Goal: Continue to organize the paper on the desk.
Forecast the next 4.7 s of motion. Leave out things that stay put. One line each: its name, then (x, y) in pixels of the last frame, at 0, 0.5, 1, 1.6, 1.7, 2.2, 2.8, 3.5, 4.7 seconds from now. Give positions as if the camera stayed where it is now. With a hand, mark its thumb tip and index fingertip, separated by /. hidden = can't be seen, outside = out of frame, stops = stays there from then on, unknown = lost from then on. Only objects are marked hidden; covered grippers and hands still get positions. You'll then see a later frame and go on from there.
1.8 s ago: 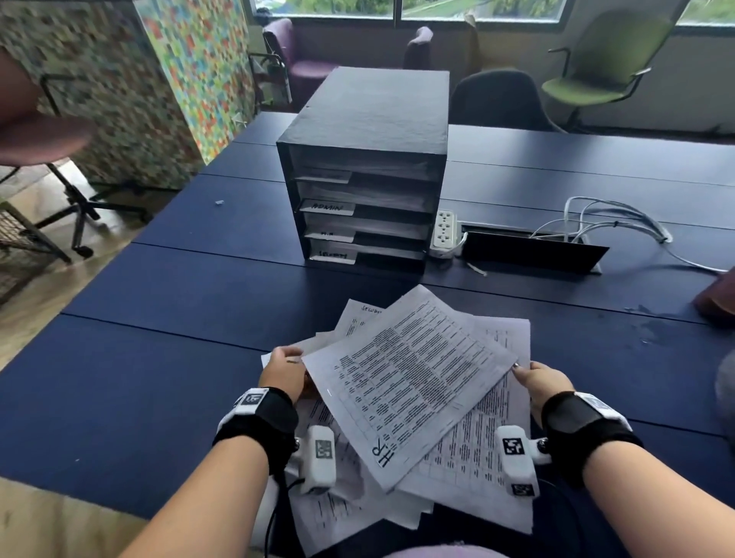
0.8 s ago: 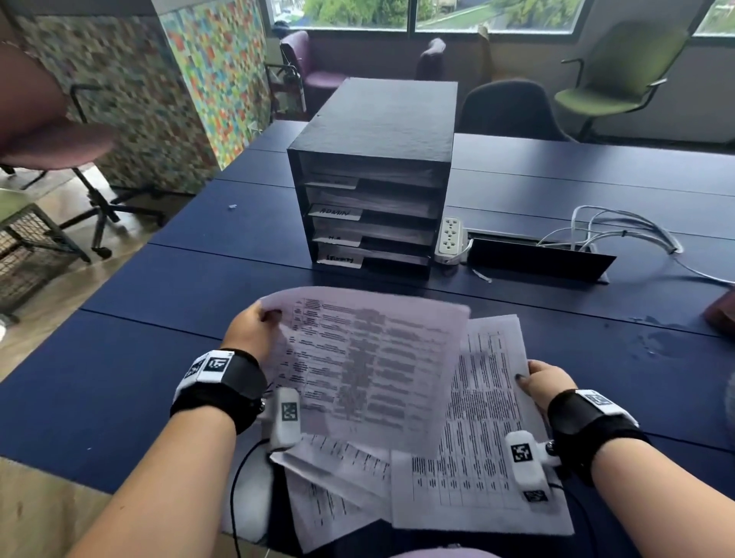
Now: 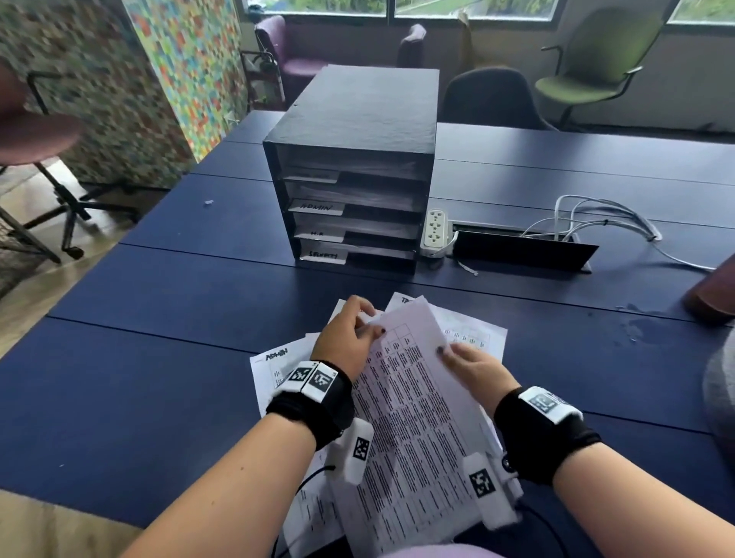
stack of HR papers: (413, 426) (441, 417) (438, 421) (441, 422) (441, 424) (441, 426) (437, 423) (444, 456) (434, 413)
printed sheet marked H.R: (411, 423) (437, 417) (433, 421) (436, 422) (436, 424) (436, 426) (434, 421) (440, 454) hidden
printed sheet marked HR: hidden hidden hidden hidden hidden (321, 358) (330, 317) (433, 359) (403, 416)
Admin papers: (281, 370) (281, 370) (310, 391) (322, 394) (332, 388) (335, 395) (310, 532) stops
left hand: (381, 321)/(376, 315) (314, 369)/(307, 363) (304, 371)/(299, 366) (311, 365)/(314, 355) (327, 369)/(336, 365) (319, 386)/(326, 380) (296, 347)/(303, 345) (317, 337)/(342, 329) (313, 340)/(327, 322)
right hand: (431, 350)/(428, 357) (494, 380)/(494, 376) (494, 383)/(488, 377) (492, 382)/(489, 377) (491, 382)/(490, 377) (491, 382)/(489, 378) (488, 384)/(487, 379) (493, 383)/(492, 383) (466, 372)/(455, 365)

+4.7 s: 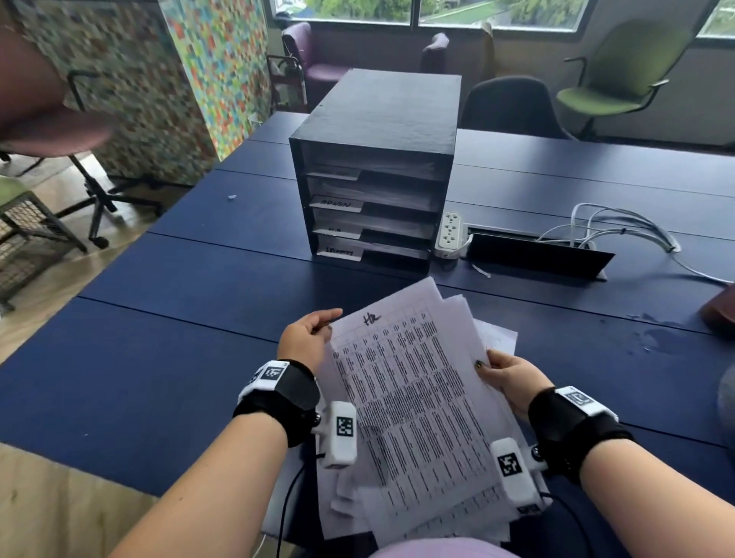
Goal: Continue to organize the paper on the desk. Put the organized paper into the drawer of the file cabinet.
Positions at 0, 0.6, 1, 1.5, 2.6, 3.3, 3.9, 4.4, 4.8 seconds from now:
stack of HR papers: (442, 408) (409, 424) (392, 310) (375, 310) (373, 285) (362, 321) (370, 259) (373, 237) (368, 225)
printed sheet marked HR: (411, 408) (406, 424) hidden hidden hidden hidden hidden hidden hidden
left hand: (328, 330)/(342, 313) (368, 354)/(363, 341) (317, 299)/(312, 289) (303, 311)/(300, 306) (302, 271)/(311, 251) (310, 289)/(313, 282) (327, 268)/(333, 276) (332, 235)/(332, 234) (336, 223)/(339, 216)
right hand: (476, 370)/(465, 363) (437, 357)/(427, 359) (505, 320)/(483, 314) (471, 296)/(478, 267) (440, 264)/(447, 254) (431, 332)/(435, 329) (425, 260)/(418, 261) (413, 252)/(416, 253) (401, 236)/(402, 227)

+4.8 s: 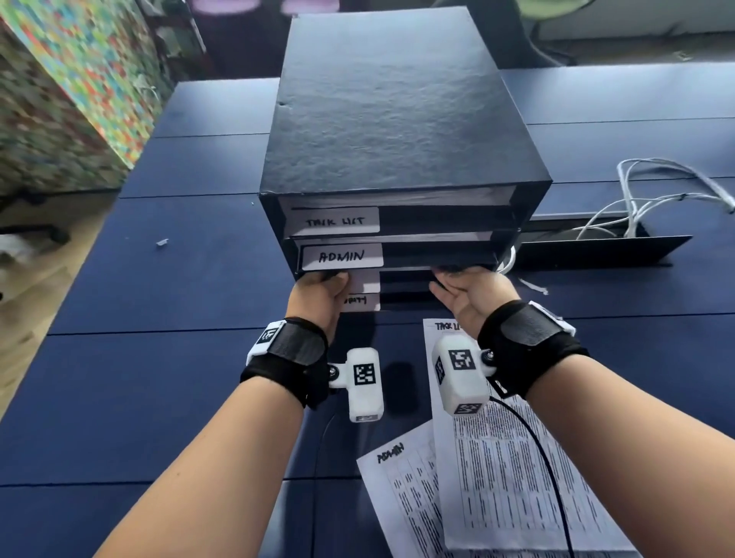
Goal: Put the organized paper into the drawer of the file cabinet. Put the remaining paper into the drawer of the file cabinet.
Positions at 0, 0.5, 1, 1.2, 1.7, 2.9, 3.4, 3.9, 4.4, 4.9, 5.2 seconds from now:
Task List papers: (511, 443) (511, 443) (528, 453) (533, 459) (572, 476) (570, 550) (557, 537) (481, 440) (414, 340) (420, 252) (400, 220)
Admin papers: (408, 497) (408, 497) (408, 497) (408, 497) (431, 492) (431, 513) (410, 531) (404, 512) stops
left hand: (344, 279)/(349, 272) (367, 341)/(379, 327) (436, 437)/(435, 404) (454, 438)/(435, 392) (444, 469)/(454, 463) (406, 511)/(395, 502) (327, 454)/(344, 450) (394, 437)/(396, 431) (325, 362)/(336, 357) (337, 284)/(337, 280) (322, 249)/(317, 247)
right hand: (441, 279)/(440, 266) (492, 339)/(484, 322) (567, 404)/(580, 384) (574, 406)/(583, 398) (633, 435)/(626, 425) (621, 471)/(619, 472) (606, 469)/(611, 479) (547, 378)/(544, 381) (502, 367)/(495, 353) (507, 287)/(500, 264) (480, 247)/(480, 234)

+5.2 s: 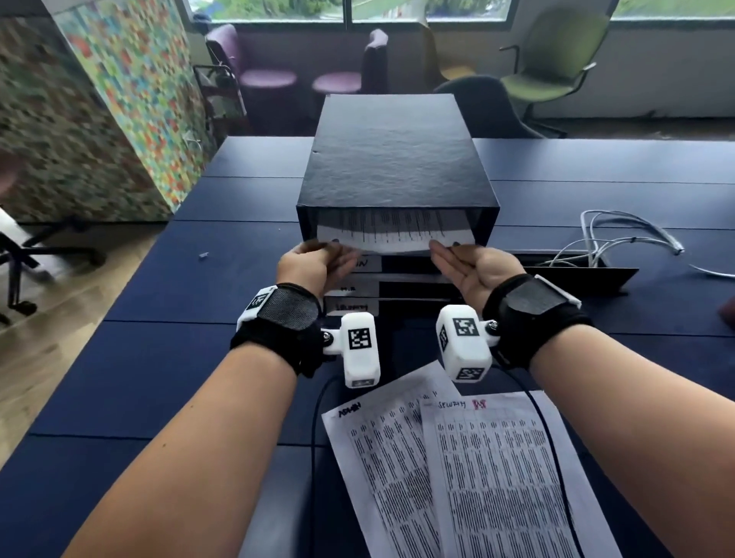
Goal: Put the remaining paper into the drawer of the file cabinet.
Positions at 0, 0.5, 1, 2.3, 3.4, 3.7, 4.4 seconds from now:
Task List papers: (393, 230) (396, 219) (408, 218) hidden hidden hidden hidden
Security papers with red scribble: (511, 486) (511, 486) (511, 486) (469, 443) (399, 392) (393, 395) (384, 338)
left hand: (336, 248)/(332, 245) (335, 232)/(342, 224) (342, 232)/(349, 227) (410, 436)/(385, 425) (337, 382)/(338, 377) (325, 368)/(329, 364) (327, 338)/(335, 340)
right hand: (451, 253)/(450, 243) (446, 239)/(446, 224) (489, 356)/(479, 353) (516, 366)/(513, 374) (454, 406)/(447, 389) (436, 412)/(436, 403) (425, 336)/(430, 337)

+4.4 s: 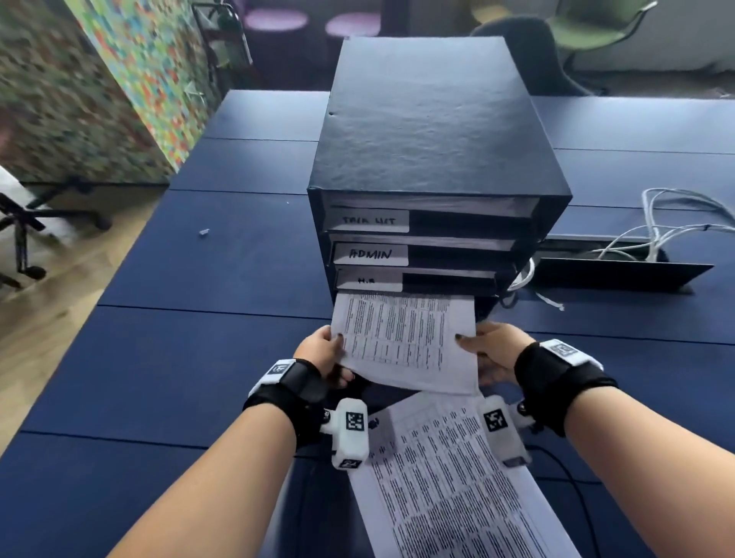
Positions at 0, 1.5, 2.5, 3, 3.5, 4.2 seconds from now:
Security papers with red scribble: (407, 339) (428, 300) hidden hidden hidden hidden
Admin papers: (450, 489) (451, 502) (426, 339) (411, 293) (429, 246) (434, 244)
left hand: (341, 336)/(351, 338) (378, 460)/(372, 420) (366, 377)/(348, 351) (346, 318)/(352, 314) (375, 263)/(374, 261) (404, 279)/(397, 244)
right hand: (454, 339)/(459, 339) (506, 420)/(497, 414) (494, 349)/(492, 341) (466, 329)/(467, 329) (476, 260)/(472, 256) (463, 275)/(452, 262)

